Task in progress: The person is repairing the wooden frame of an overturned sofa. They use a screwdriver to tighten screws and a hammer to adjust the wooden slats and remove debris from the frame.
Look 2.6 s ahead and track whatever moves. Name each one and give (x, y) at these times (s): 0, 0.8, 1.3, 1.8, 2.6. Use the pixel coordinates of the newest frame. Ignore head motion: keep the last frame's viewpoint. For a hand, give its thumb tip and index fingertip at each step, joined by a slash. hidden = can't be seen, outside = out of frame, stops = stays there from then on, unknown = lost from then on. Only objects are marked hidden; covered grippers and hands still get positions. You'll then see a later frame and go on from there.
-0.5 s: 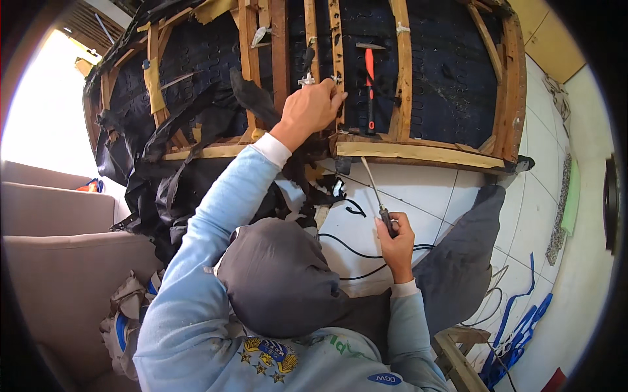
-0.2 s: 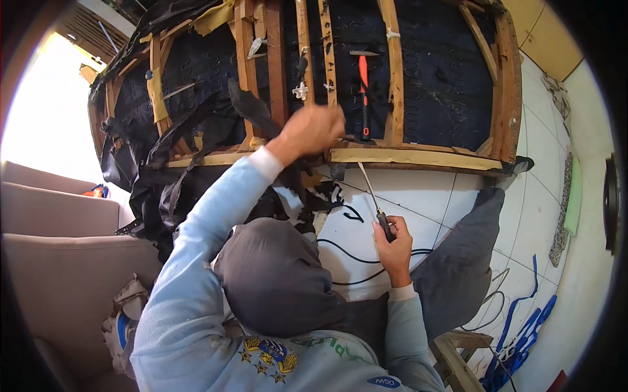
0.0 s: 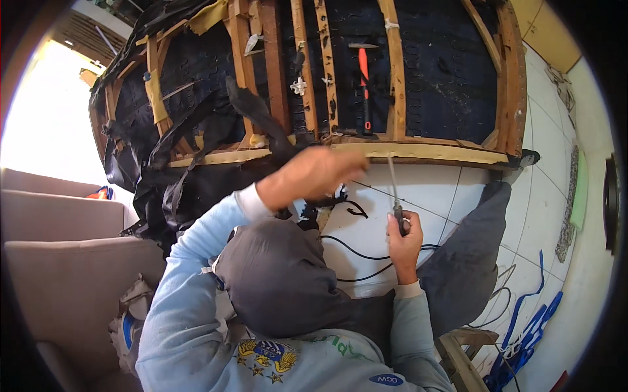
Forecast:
black-handled screwdriver: (396, 200) (371, 172) (350, 138) (350, 134) (343, 134)
left hand: (354, 172)/(356, 164) (327, 86)/(323, 78) (340, 98)/(325, 91) (345, 95)/(326, 90) (343, 93)/(329, 93)
right hand: (389, 217)/(395, 217) (373, 193)/(377, 183) (350, 157)/(355, 144) (351, 150)/(349, 140) (340, 149)/(343, 140)

